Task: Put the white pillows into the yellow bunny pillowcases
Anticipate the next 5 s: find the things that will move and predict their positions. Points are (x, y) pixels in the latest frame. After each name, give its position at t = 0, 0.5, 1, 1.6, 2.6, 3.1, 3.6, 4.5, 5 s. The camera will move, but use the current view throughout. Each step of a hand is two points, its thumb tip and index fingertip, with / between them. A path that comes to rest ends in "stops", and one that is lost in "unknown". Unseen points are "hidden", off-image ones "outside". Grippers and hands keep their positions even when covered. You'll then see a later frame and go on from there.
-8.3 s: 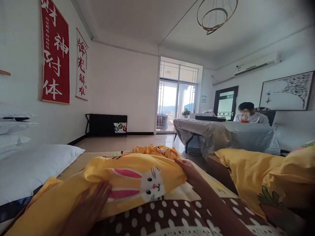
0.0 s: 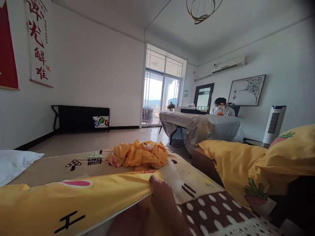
yellow bunny pillowcase: (81, 200) (83, 200) (88, 198) (85, 200) (81, 206) (84, 208) (85, 204) (84, 207) (84, 209)
white pillow: hidden hidden (90, 225) (80, 235) outside outside outside outside outside
right hand: (157, 194)/(149, 185) (148, 196)/(146, 184) (159, 186)/(152, 179) (157, 187)/(149, 179) (159, 188)/(152, 183) (160, 189)/(153, 182) (162, 184)/(156, 181) (160, 188)/(152, 180) (162, 190)/(152, 178)

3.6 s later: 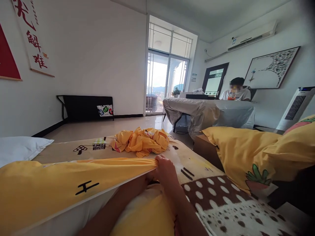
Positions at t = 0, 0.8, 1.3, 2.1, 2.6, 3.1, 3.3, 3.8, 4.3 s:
yellow bunny pillowcase: (86, 184) (83, 187) (84, 188) (80, 187) (84, 188) (81, 189) (82, 191) (81, 192) (78, 190)
white pillow: (76, 219) (73, 224) (71, 228) (67, 229) (73, 226) outside outside outside outside

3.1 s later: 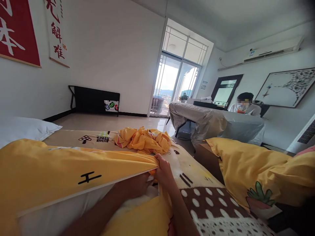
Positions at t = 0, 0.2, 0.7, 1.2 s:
left hand: (154, 181)/(157, 172) (153, 188)/(159, 182) (154, 188)/(160, 175) (153, 184)/(157, 172)

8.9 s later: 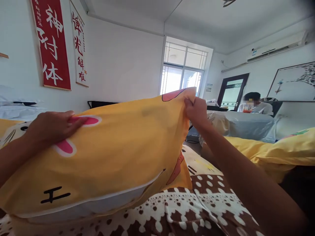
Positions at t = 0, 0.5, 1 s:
yellow bunny pillowcase: (108, 157) (128, 162) (128, 149)
white pillow: (91, 207) (122, 206) (125, 201)
right hand: (186, 99)/(190, 106) (163, 73)/(159, 84) (187, 166)/(187, 171)

